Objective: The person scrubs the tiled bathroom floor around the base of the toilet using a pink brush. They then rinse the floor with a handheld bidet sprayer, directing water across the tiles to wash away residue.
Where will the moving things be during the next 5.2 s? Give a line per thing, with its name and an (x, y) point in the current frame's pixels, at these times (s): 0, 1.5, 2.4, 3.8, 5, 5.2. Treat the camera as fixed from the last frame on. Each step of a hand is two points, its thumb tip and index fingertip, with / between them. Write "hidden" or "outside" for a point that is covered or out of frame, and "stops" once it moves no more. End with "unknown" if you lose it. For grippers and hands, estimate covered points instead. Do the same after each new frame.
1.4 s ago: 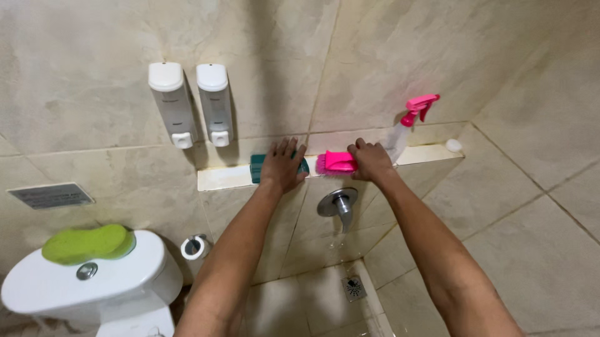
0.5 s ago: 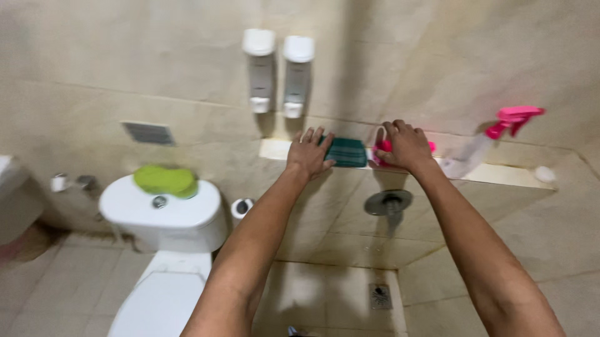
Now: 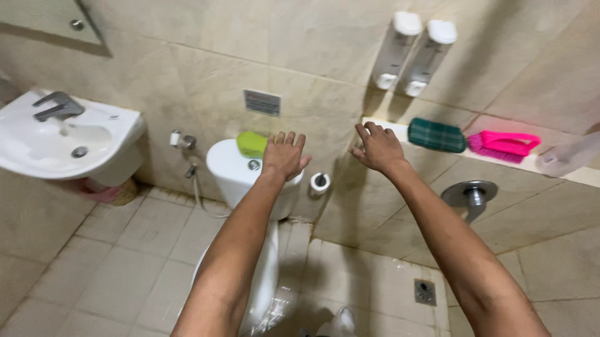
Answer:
white handheld bidet sprayer: (175, 140) (175, 140) (182, 151) (77, 329) outside outside
left hand: (309, 159)/(301, 134) (199, 183)/(203, 160) (204, 165)/(198, 160) outside/(109, 327) outside outside
right hand: (352, 150)/(360, 126) (226, 184)/(229, 168) (200, 168)/(205, 161) outside/(114, 332) outside outside

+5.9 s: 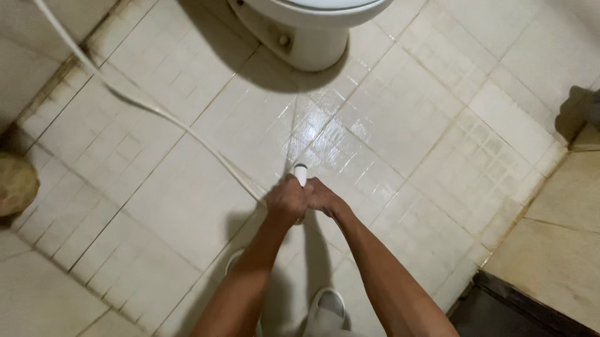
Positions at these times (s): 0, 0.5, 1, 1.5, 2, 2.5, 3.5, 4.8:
white handheld bidet sprayer: (300, 177) (347, 158) (390, 166) (412, 194) (443, 227) (451, 247) (435, 201) (373, 170)
left hand: (311, 186)/(293, 186) (359, 168)/(342, 168) (399, 180)/(381, 165) (420, 209)/(414, 179) (448, 238)/(440, 215) (454, 259)/(438, 241) (442, 219)/(421, 200) (385, 175)/(358, 156)
right hand: (295, 199)/(298, 198) (337, 179)/(337, 177) (373, 177)/(372, 174) (391, 205)/(390, 207) (418, 226)/(417, 226) (424, 244)/(423, 246) (409, 208)/(408, 208) (361, 187)/(364, 184)

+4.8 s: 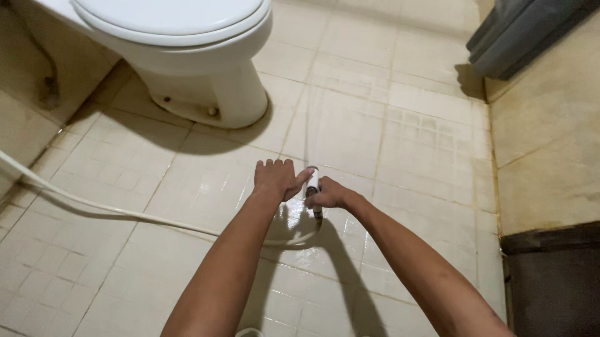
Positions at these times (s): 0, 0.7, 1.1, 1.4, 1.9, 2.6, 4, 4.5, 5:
white handheld bidet sprayer: (312, 184) (280, 199) (287, 189) (291, 185) (264, 193) (181, 219) (301, 170) (302, 142) (312, 106)
left hand: (312, 171)/(286, 172) (268, 187)/(244, 191) (253, 189)/(229, 206) (257, 188)/(233, 199) (218, 193)/(200, 206) (141, 225)/(140, 239) (266, 163)/(253, 159) (265, 144)/(250, 130) (283, 113)/(265, 102)
right hand: (309, 204)/(312, 202) (285, 220)/(286, 218) (289, 211)/(292, 209) (289, 205)/(292, 204) (268, 214)/(272, 213) (196, 236)/(199, 232) (300, 190)/(302, 191) (308, 160)/(310, 162) (319, 121)/(321, 125)

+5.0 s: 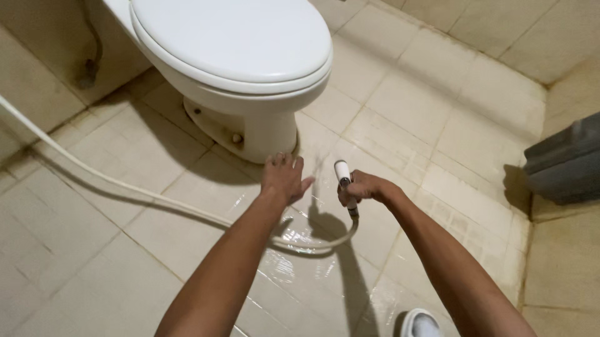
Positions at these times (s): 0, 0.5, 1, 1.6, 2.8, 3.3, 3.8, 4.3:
white handheld bidet sprayer: (343, 177) (342, 148) (344, 142) (335, 148) (284, 198) (247, 189) (187, 133) outside
left hand: (310, 176)/(296, 156) (340, 157)/(319, 143) (336, 153)/(310, 143) (331, 155)/(305, 144) (223, 195)/(195, 188) (211, 198)/(184, 194) (136, 111)/(93, 111) outside
right hand: (345, 196)/(345, 200) (347, 167)/(345, 169) (348, 161)/(344, 159) (341, 165)/(336, 165) (294, 217)/(289, 215) (263, 205)/(265, 204) (192, 157)/(199, 153) outside

